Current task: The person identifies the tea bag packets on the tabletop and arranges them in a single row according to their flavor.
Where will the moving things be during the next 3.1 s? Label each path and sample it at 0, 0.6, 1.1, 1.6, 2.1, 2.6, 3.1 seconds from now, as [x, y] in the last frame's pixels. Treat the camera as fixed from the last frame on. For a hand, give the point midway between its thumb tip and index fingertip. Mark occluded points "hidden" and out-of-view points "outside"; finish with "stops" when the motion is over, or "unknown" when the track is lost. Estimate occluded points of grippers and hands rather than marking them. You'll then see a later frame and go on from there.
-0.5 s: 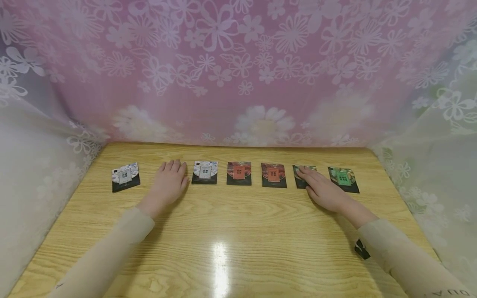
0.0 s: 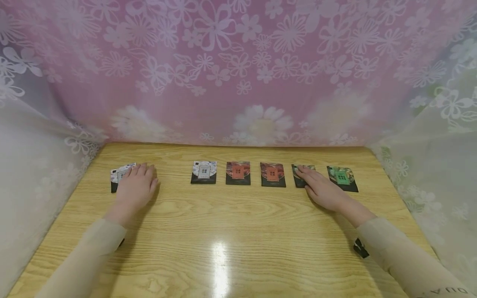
white and black tea bag packet: [124, 178] [125, 178] [130, 176] [149, 173] [164, 172] [170, 172] hidden
left hand: [162, 173] [138, 177] [144, 177] [162, 175] [175, 174] [181, 174] unknown

